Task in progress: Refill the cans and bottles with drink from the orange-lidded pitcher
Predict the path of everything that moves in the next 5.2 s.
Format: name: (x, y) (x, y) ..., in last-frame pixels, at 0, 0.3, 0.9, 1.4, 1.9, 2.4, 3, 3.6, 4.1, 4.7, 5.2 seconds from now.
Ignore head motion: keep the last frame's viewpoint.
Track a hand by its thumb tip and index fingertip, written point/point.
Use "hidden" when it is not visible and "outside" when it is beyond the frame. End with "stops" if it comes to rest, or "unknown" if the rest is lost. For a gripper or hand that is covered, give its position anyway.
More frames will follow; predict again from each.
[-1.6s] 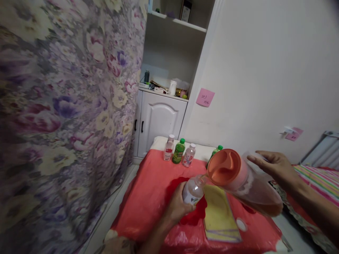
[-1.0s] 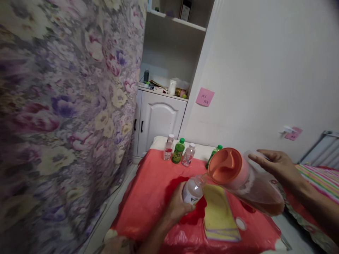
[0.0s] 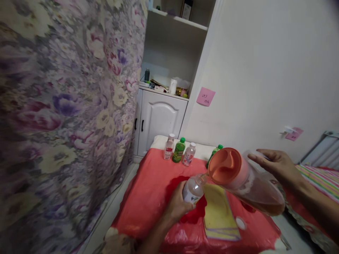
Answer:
clear pitcher with orange lid: (247, 181) (245, 181) (246, 181) (245, 182) (242, 183) (234, 183) (230, 189) (228, 185) (231, 188) (237, 186) (237, 186)
clear bottle with white, green and yellow label: (193, 190) (194, 190) (194, 190) (193, 190) (193, 190) (192, 190) (188, 188) (183, 187) (185, 187) (187, 191) (192, 192)
left hand: (193, 207)/(192, 185) (193, 208)/(192, 184) (192, 208)/(192, 185) (193, 207)/(192, 184) (192, 207)/(192, 184) (192, 206)/(191, 183) (192, 201)/(188, 180) (188, 195)/(182, 181) (190, 196)/(182, 181) (192, 200)/(184, 182) (196, 210)/(189, 185)
right hand: (248, 156)/(259, 168) (248, 156)/(260, 168) (248, 156)/(261, 168) (246, 156)/(261, 168) (243, 158)/(258, 168) (240, 159)/(252, 172) (251, 171)/(255, 186) (252, 188)/(251, 199) (251, 193)/(246, 194) (260, 212)/(259, 203) (195, 205)/(196, 175)

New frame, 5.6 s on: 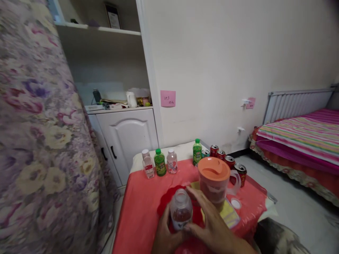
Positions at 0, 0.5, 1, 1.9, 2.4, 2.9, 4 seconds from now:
white bottle cap: (236, 204) (236, 203) (241, 208) (191, 194) (184, 189) (182, 190) (180, 189)
right hand: (187, 229)/(183, 191) (239, 207)/(238, 196) (239, 211)/(237, 206) (191, 202)/(185, 185) (188, 200)/(174, 188) (188, 193)/(175, 197) (180, 196)/(174, 181)

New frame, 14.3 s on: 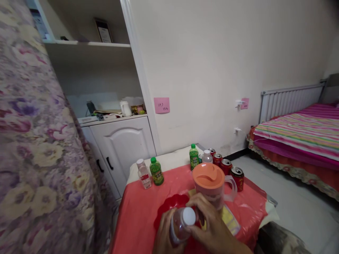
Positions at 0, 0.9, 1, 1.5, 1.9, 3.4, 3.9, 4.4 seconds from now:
clear bottle with white and pink label: (180, 227) (180, 227) (179, 226) (179, 227) (177, 222) (168, 214) (168, 217) (167, 213)
white bottle cap: (189, 216) (189, 217) (191, 216) (232, 227) (243, 214) (240, 212) stops
left hand: (181, 232)/(178, 211) (182, 231)/(179, 212) (182, 231)/(178, 211) (182, 234)/(176, 212) (182, 229)/(172, 209) (176, 220)/(165, 209) (175, 222)/(166, 209) (176, 218)/(166, 208)
right hand: (192, 229)/(186, 211) (189, 234)/(181, 211) (192, 230)/(184, 205) (233, 225)/(228, 233) (244, 206)/(242, 215) unknown

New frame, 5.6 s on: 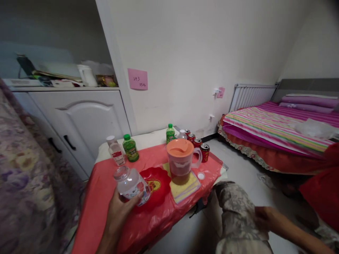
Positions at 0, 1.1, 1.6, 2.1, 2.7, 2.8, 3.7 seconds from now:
clear pitcher with orange lid: (180, 162) (180, 165) (177, 164) (174, 163) (171, 170) (171, 171) (171, 167)
clear bottle with white and pink label: (132, 186) (143, 187) (148, 185) (145, 183) (144, 186) (145, 187) (148, 187)
left hand: (141, 188)/(133, 180) (149, 193)/(141, 179) (154, 193)/(148, 176) (151, 191)/(144, 174) (149, 196)/(144, 177) (149, 198)/(145, 177) (150, 201)/(146, 178)
right hand: (258, 219)/(260, 223) (196, 155)/(196, 157) unknown

